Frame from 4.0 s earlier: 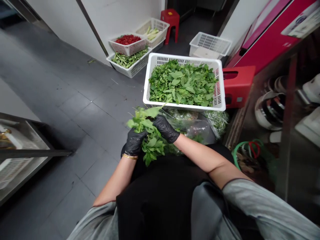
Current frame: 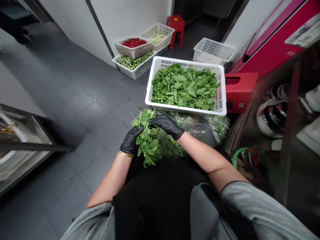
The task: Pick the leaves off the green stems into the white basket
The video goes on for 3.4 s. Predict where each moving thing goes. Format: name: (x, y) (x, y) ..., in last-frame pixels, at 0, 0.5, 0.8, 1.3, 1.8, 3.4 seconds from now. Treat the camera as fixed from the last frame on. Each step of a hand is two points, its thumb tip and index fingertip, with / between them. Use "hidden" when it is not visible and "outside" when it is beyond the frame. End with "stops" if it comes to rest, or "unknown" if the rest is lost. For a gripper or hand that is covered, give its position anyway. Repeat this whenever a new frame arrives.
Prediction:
bunch of leafy green stems: (147, 137) (150, 140) (152, 139) (152, 130) (153, 132) (150, 133)
left hand: (147, 128)/(147, 125) (152, 135)/(152, 127) (155, 134)/(157, 127) (155, 125)/(152, 122) (157, 125)/(154, 121) (160, 130)/(155, 130)
right hand: (146, 123)/(153, 126) (146, 128)/(151, 127) (158, 118)/(163, 122) (182, 93)/(188, 86) (180, 93)/(185, 86) (155, 116)/(159, 121)

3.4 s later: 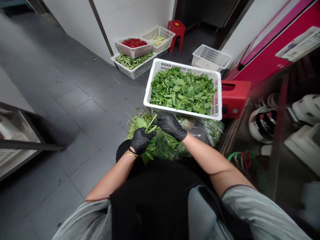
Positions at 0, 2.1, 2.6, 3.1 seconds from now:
bunch of leafy green stems: (147, 137) (149, 144) (153, 148) (146, 144)
left hand: (158, 133)/(152, 133) (149, 134)/(150, 137) (154, 139)/(152, 135) (150, 134)/(148, 132)
right hand: (153, 120)/(157, 124) (159, 123)/(161, 124) (149, 140)/(150, 141) (145, 138)/(154, 142)

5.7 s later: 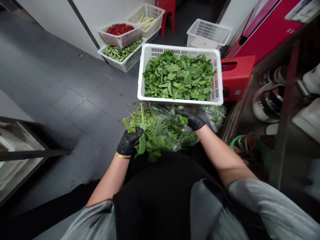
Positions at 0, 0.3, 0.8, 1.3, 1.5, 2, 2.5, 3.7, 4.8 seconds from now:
bunch of leafy green stems: (142, 141) (150, 139) (148, 149) (149, 137) (149, 140) (141, 133) (142, 134) (145, 137) (153, 146)
left hand: (144, 130)/(141, 135) (156, 137)/(152, 133) (149, 135)/(147, 138) (144, 123)/(149, 121) (149, 124)/(152, 122) (141, 118)/(143, 119) (141, 119)/(147, 123) (139, 126)/(142, 126) (152, 133)/(151, 133)

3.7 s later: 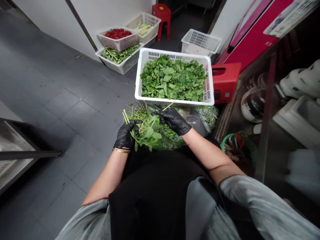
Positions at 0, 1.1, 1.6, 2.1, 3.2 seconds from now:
bunch of leafy green stems: (143, 133) (150, 141) (141, 136) (143, 134) (143, 144)
left hand: (137, 123)/(140, 123) (150, 129)/(149, 129) (137, 120)/(139, 119) (145, 122)/(146, 122) (144, 133)/(142, 137)
right hand: (156, 113)/(160, 118) (149, 130)/(150, 132) (171, 100)/(172, 106) unknown

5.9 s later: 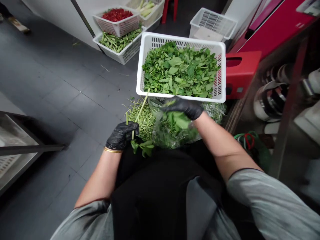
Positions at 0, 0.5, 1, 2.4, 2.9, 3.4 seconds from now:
bunch of leafy green stems: (138, 141) (128, 121) (147, 131) (145, 137) (139, 140) hidden
left hand: (139, 126)/(138, 128) (126, 102)/(133, 105) (149, 133)/(144, 130) (144, 136)/(144, 136) (140, 122)/(145, 121) unknown
right hand: (159, 108)/(160, 107) (156, 94)/(153, 95) (146, 127)/(138, 128) (160, 129)/(159, 128) (161, 115)/(160, 123) (183, 70)/(181, 76)

